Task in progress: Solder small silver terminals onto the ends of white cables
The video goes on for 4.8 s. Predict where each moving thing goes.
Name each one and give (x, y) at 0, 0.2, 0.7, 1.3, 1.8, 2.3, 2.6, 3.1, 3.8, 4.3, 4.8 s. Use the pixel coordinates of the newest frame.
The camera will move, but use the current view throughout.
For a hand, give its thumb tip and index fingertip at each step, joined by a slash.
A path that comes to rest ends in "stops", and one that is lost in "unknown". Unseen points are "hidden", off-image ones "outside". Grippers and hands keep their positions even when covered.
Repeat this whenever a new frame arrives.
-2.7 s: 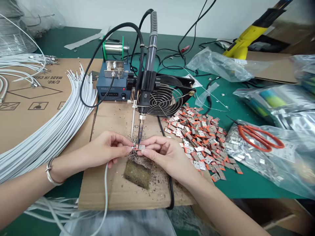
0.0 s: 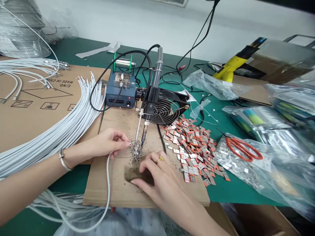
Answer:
silver and orange USB terminal: hidden hidden hidden hidden hidden (160, 156) (159, 157) (143, 149) stops
brown cleaning sponge: (137, 175) (151, 165) (154, 154) (156, 155) (154, 164) (144, 176) stops
left hand: (131, 144)/(127, 146) (131, 145)/(127, 147) (132, 145)/(127, 147) (130, 138)/(127, 139) (130, 138)/(127, 140) (133, 146)/(128, 148) (135, 150)/(131, 153) (138, 152)/(139, 155) stops
right hand: (137, 181)/(142, 177) (148, 166)/(148, 160) (151, 150)/(154, 150) (152, 151)/(153, 152) (150, 161)/(149, 160) (162, 155)/(161, 155) (159, 156)/(159, 158) (141, 152)/(141, 148) (143, 152)/(143, 149) stops

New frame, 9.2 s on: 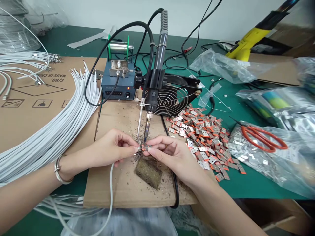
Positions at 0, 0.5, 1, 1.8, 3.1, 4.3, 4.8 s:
right hand: (147, 150)/(147, 145) (148, 149)/(147, 145) (149, 149)/(147, 145) (146, 152)/(145, 146) (140, 152)/(144, 149) (148, 150)/(147, 146) (149, 150)/(148, 147)

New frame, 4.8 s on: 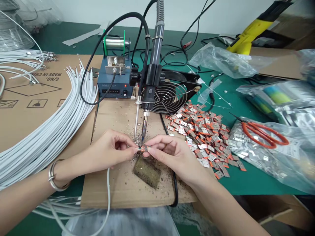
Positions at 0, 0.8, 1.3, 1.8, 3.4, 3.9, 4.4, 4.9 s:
white cable: (109, 198) (111, 218) outside hidden hidden hidden hidden hidden
silver and orange USB terminal: (145, 149) (154, 168) outside hidden hidden hidden hidden hidden
white cable: hidden hidden hidden hidden (37, 132) (13, 126) (143, 228) (144, 235)
left hand: (139, 151)/(139, 156) (146, 178)/(139, 182) outside outside (50, 144)/(44, 146) (2, 136)/(18, 135) outside outside
right hand: (147, 150)/(146, 146) (152, 170)/(152, 167) outside unknown

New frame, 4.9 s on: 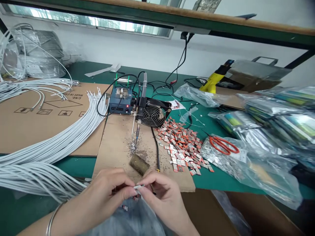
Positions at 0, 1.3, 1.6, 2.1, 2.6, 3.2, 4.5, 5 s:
white cable: (136, 188) (134, 198) (133, 195) (134, 190) (135, 182) (134, 186) (132, 167) (101, 165)
left hand: (135, 188)/(133, 199) (128, 191)/(126, 207) (129, 189)/(126, 206) (127, 191)/(131, 198) (133, 187)/(133, 194) (133, 188)/(132, 198) (134, 168)/(133, 173) (133, 148)/(131, 151)
right hand: (137, 186)/(137, 190) (134, 193)/(129, 196) (137, 196)/(130, 194) (137, 187)/(131, 184) (138, 181)/(139, 191) (134, 185)/(136, 188) (166, 145)/(167, 146) (163, 145)/(160, 144)

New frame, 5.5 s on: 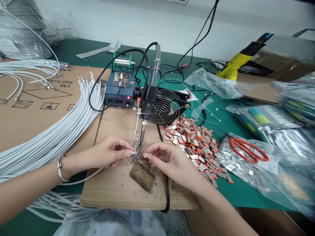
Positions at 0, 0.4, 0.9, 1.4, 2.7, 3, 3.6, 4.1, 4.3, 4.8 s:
silver and orange USB terminal: (147, 155) (142, 150) stops
right hand: (145, 155)/(145, 155) (141, 152)/(141, 149) stops

